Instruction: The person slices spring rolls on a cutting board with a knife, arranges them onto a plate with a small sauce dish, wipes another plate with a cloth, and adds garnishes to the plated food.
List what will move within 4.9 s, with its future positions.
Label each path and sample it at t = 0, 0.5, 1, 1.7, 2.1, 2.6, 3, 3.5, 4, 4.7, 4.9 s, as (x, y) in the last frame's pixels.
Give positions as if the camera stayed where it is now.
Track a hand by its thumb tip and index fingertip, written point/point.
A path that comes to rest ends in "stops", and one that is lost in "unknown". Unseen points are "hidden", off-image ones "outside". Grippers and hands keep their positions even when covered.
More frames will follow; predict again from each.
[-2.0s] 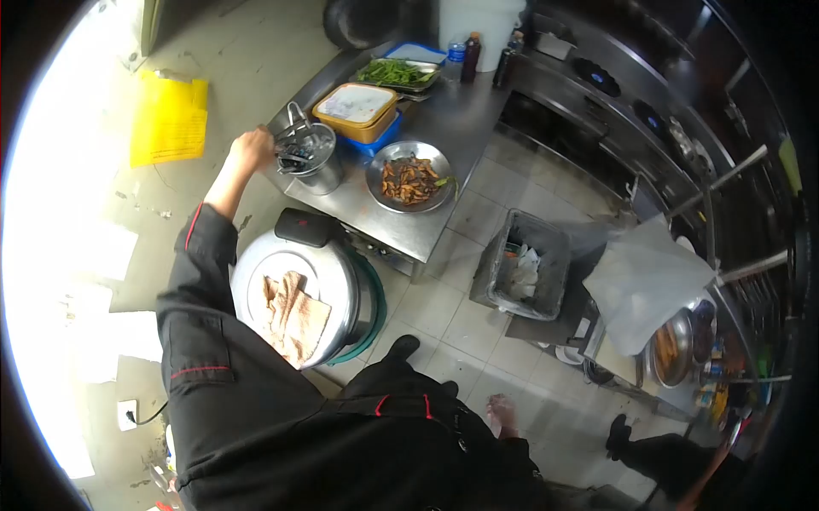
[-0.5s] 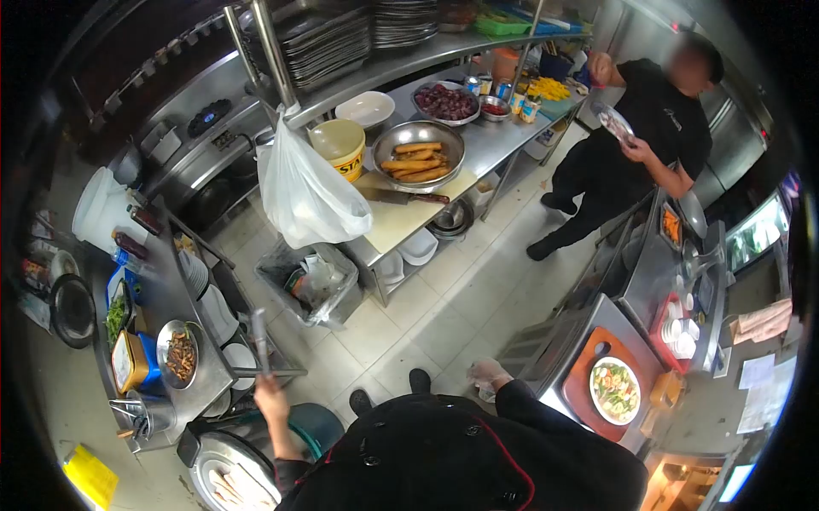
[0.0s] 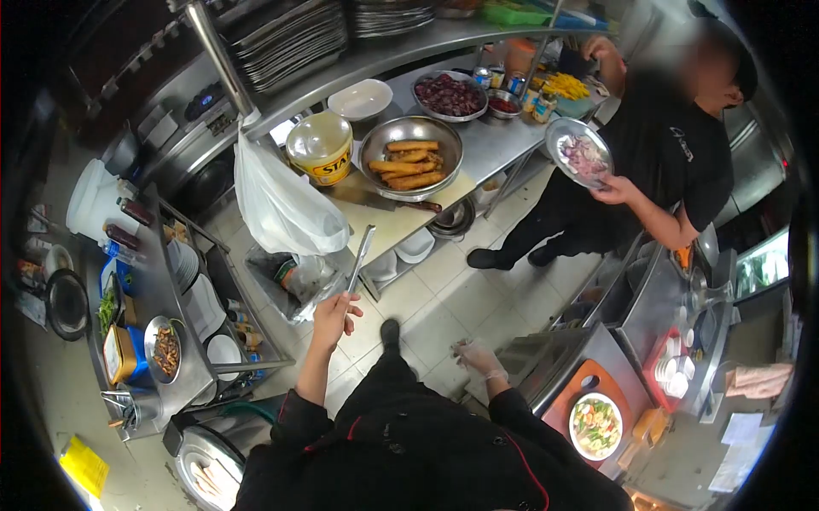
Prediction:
metal tongs: (361, 262) (380, 222) (386, 210) (376, 193) (370, 197) (384, 183) (382, 187) (382, 184) (383, 182) (377, 177) (406, 179)
large kitchen knife: (377, 202) (377, 202) (377, 202) (423, 197) (453, 208) (463, 210) (495, 170) (480, 164) (482, 149) (492, 191) (496, 192)
steel bowl of spring rolls: (411, 157) (411, 157) (411, 157) (411, 157) (411, 157) (411, 157) (411, 157) (411, 157) (411, 157) (428, 136) (442, 131)
left hand: (346, 292)/(357, 299) (371, 242)/(382, 250) (385, 233)/(398, 240) (381, 209)/(392, 218) (375, 216)/(385, 223) (387, 202)/(395, 211) (384, 206)/(392, 214) (384, 203)/(392, 212) (385, 201)/(393, 209) (378, 193)/(374, 200) (396, 200)/(392, 207)
right hand: (456, 352)/(456, 352) (459, 270)/(459, 268) (430, 201)/(435, 188) (538, 160)/(518, 163) (519, 186)/(509, 197) (505, 242)/(505, 247) (518, 202)/(516, 209) (488, 182)/(489, 186) (488, 164)/(490, 169) (507, 221)/(505, 223) (510, 228)/(507, 230)

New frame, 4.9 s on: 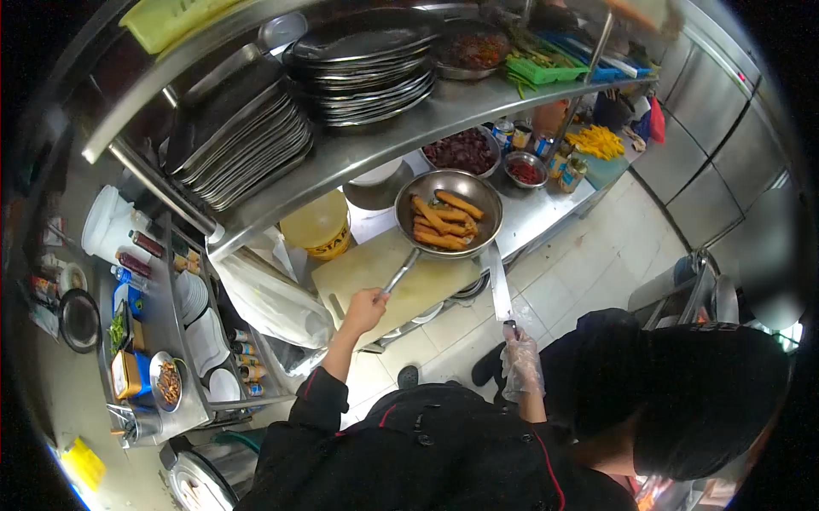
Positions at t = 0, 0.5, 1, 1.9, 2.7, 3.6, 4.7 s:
metal tongs: (401, 272) (390, 270) (434, 262) (462, 213) (433, 214) (371, 260) (382, 260)
large kitchen knife: (500, 289) (510, 298) (527, 284) (545, 264) (577, 307) (429, 257) (421, 267)
steel bowl of spring rolls: (448, 213) (466, 216) (490, 211) (501, 211) stops
fried spring roll: hidden (471, 206) (471, 206) (499, 197) (478, 188) (397, 235) (394, 254)
left hand: (387, 296)/(383, 301) (378, 295)/(382, 305) (421, 281)/(421, 292) (442, 216)/(448, 210) (410, 222)/(412, 218) (356, 268)/(354, 267) (366, 265)/(367, 265)
right hand: (507, 332)/(506, 332) (516, 338)/(516, 338) (518, 326)/(515, 329) (537, 298)/(536, 303) (557, 344)/(553, 344) (457, 290)/(455, 272) (466, 300)/(446, 272)

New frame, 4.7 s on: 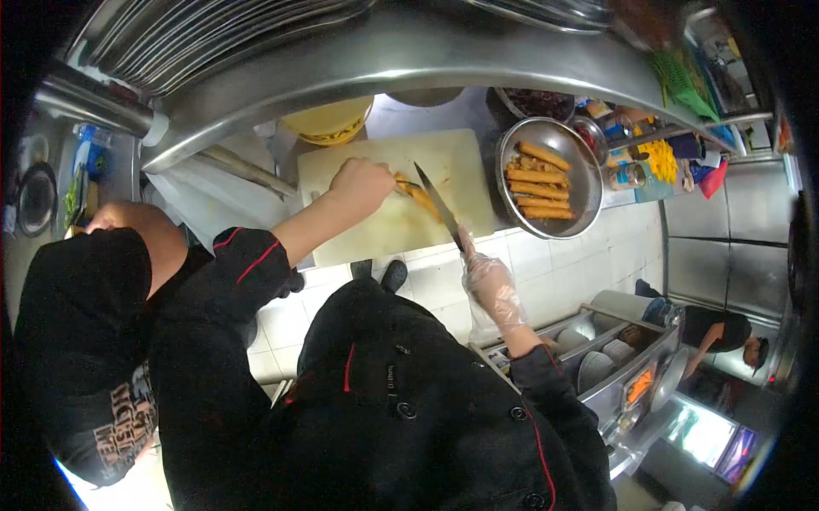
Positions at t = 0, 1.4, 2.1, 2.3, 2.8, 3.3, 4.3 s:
metal tongs: (398, 185) hidden (382, 189) (386, 187) (381, 182) (377, 177) hidden
large kitchen knife: (440, 208) (419, 176) (426, 220) (428, 218) (409, 172) (432, 170) (600, 261)
left hand: (374, 185)/(375, 185) (376, 197)/(376, 198) (353, 190)/(354, 189) (358, 190)/(358, 189) (367, 190)/(365, 189) (342, 188)/(351, 174) (532, 145)/(531, 143)
right hand: (474, 268)/(467, 227) (447, 238)/(443, 200) (449, 269)/(449, 243) (448, 270)/(452, 234) (435, 241)/(432, 205) (452, 218)/(456, 177) (580, 304)/(608, 280)

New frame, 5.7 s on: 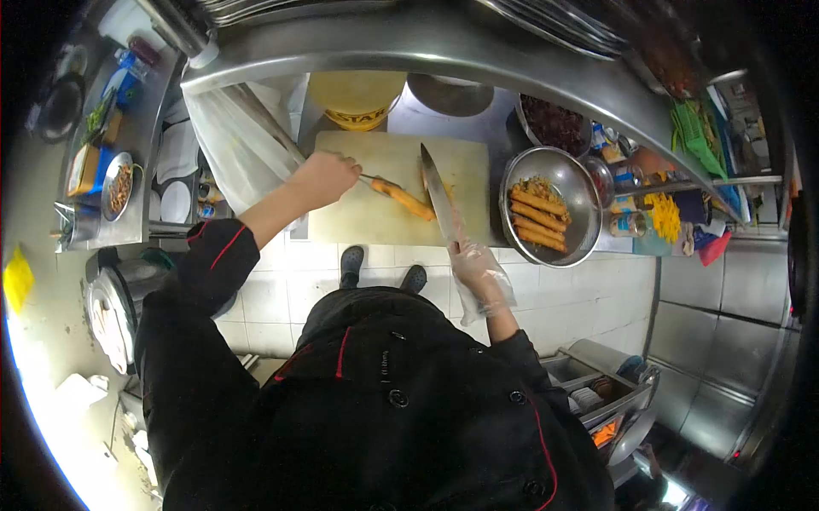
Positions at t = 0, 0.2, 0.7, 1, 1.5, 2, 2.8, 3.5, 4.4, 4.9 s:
metal tongs: (369, 180) (375, 174) (379, 170) hidden hidden hidden (362, 171) (370, 169) (395, 154) (520, 179)
large kitchen knife: (438, 198) (427, 212) (427, 225) (421, 219) (412, 180) (410, 174) (411, 214) (402, 209) (479, 175) (583, 266)
fried spring roll: (403, 198) (402, 192) (404, 192) (402, 191) (405, 195) (406, 199) (397, 193) (403, 194) (418, 190) (422, 209)
left hand: (337, 182)/(348, 172) (342, 177)/(353, 165) (355, 168)/(354, 169) (354, 176)/(355, 172) (359, 177)/(356, 177) (356, 183)/(355, 179) (328, 176)/(334, 169) (344, 172)/(343, 171) (366, 151)/(375, 144) (497, 174)/(494, 167)
right hand: (452, 247)/(458, 218) (453, 260)/(456, 227) (448, 281)/(449, 246) (442, 274)/(446, 236) (423, 249)/(426, 227) (419, 239)/(429, 202) (425, 264)/(436, 229) (414, 269)/(418, 233) (476, 232)/(501, 194) (557, 307)/(589, 285)

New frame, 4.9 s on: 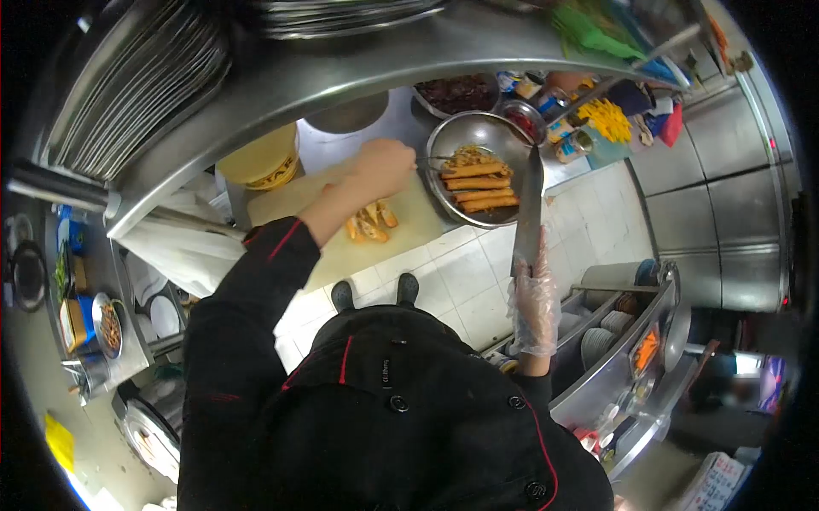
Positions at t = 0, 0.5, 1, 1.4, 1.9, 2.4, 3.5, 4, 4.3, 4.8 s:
metal tongs: (431, 162) (390, 162) (333, 165) (282, 236) (285, 224) (292, 217) (278, 214) (282, 215) stops
large kitchen knife: (530, 213) (532, 242) (382, 241) (369, 228) (352, 244) (351, 252) (334, 223) (329, 248) (320, 205) (320, 211)
fried spring roll: (365, 226) (365, 226) (353, 210) (358, 199) (355, 210) stops
fried spring roll: (473, 170) (481, 171) (396, 156) (324, 234) (323, 229) (322, 231) (309, 230) stops
left hand: (407, 169)/(403, 163) (442, 167)/(443, 164) (304, 179)/(308, 167) (258, 248)/(263, 237) (262, 237)/(263, 230) (273, 229)/(272, 228) (254, 225)/(255, 224) (257, 225)/(257, 226) (265, 223)/(264, 224) (265, 224)/(266, 217)
right hand: (523, 264)/(544, 229) (526, 288)/(550, 257) (421, 288)/(416, 251) (385, 267)/(378, 241) (391, 283)/(379, 247) (391, 295)/(375, 259) (359, 268)/(359, 231) (356, 293)/(351, 262) (352, 276)/(352, 251) (346, 245)/(344, 210)

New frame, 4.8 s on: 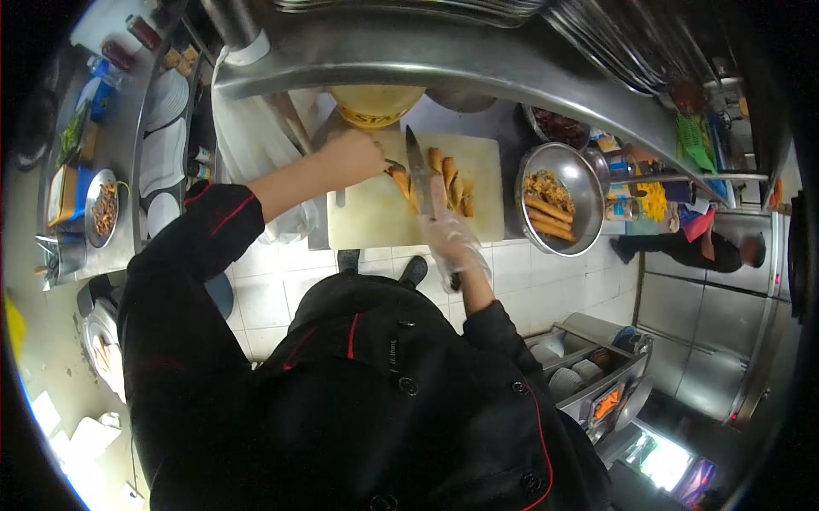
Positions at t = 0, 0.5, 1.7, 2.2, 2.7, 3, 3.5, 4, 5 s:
metal tongs: (392, 166) (504, 169) (444, 150) (376, 181) (386, 177) (386, 177) (381, 176) (377, 176) (401, 167)
large kitchen knife: (418, 175) (591, 238) (419, 203) (439, 191) (430, 227) (426, 225) (414, 210) (409, 221) (485, 206)
fried spring roll: (403, 185) (447, 203) (434, 190) (445, 191) (432, 187) stops
fried spring roll: (548, 208) (548, 208) (494, 166) (403, 202) (401, 196) (401, 197) (396, 197) (398, 198) (426, 199)
left hand: (363, 164)/(366, 157) (464, 167)/(473, 160) (418, 149)/(424, 137) (343, 187)/(348, 181) (357, 182)/(354, 183) (356, 185)/(356, 182) (353, 183)/(353, 181) (343, 188)/(343, 182) (367, 162)/(376, 155)
right hand: (432, 218)/(442, 184) (569, 283)/(597, 255) (444, 257)/(445, 220) (454, 242)/(462, 208) (456, 282)/(454, 248) (450, 283)/(450, 247) (434, 259)/(434, 222) (431, 273)/(436, 231) (488, 268)/(507, 233)

